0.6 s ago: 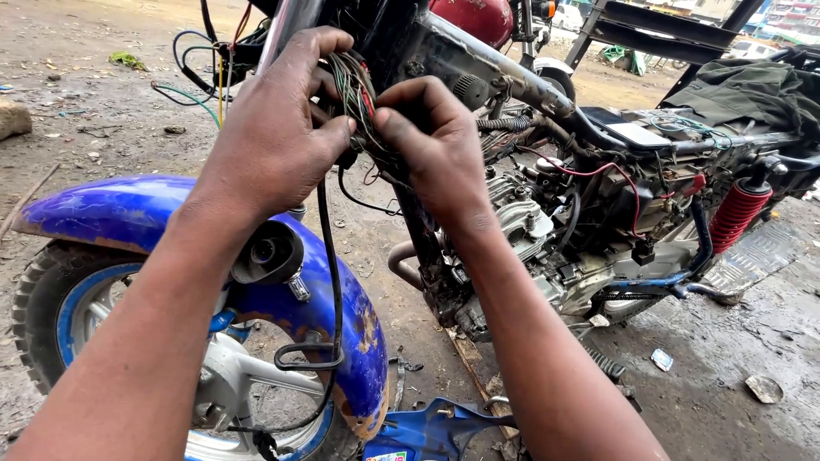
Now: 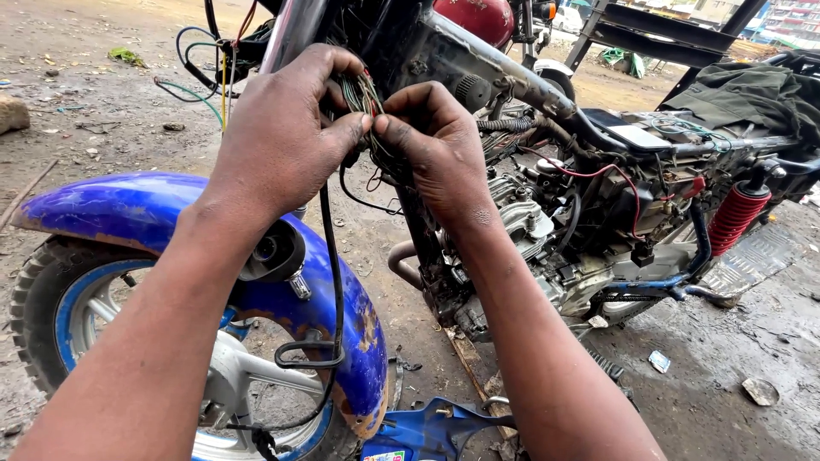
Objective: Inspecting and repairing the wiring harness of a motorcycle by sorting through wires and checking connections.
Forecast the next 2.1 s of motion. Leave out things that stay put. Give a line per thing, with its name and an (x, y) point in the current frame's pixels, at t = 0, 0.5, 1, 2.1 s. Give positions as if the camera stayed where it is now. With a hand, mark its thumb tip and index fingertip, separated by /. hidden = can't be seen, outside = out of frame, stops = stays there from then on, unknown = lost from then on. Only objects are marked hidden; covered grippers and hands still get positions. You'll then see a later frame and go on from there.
bundle of multicolored wires: (363, 101) (357, 103) (359, 107) (376, 119)
left hand: (360, 121)/(365, 79) (349, 124)/(360, 83) (339, 126)/(360, 89) (368, 132)/(363, 71)
right hand: (373, 122)/(389, 115) (371, 128)/(378, 126) (361, 141)/(380, 125) (400, 99)/(408, 114)

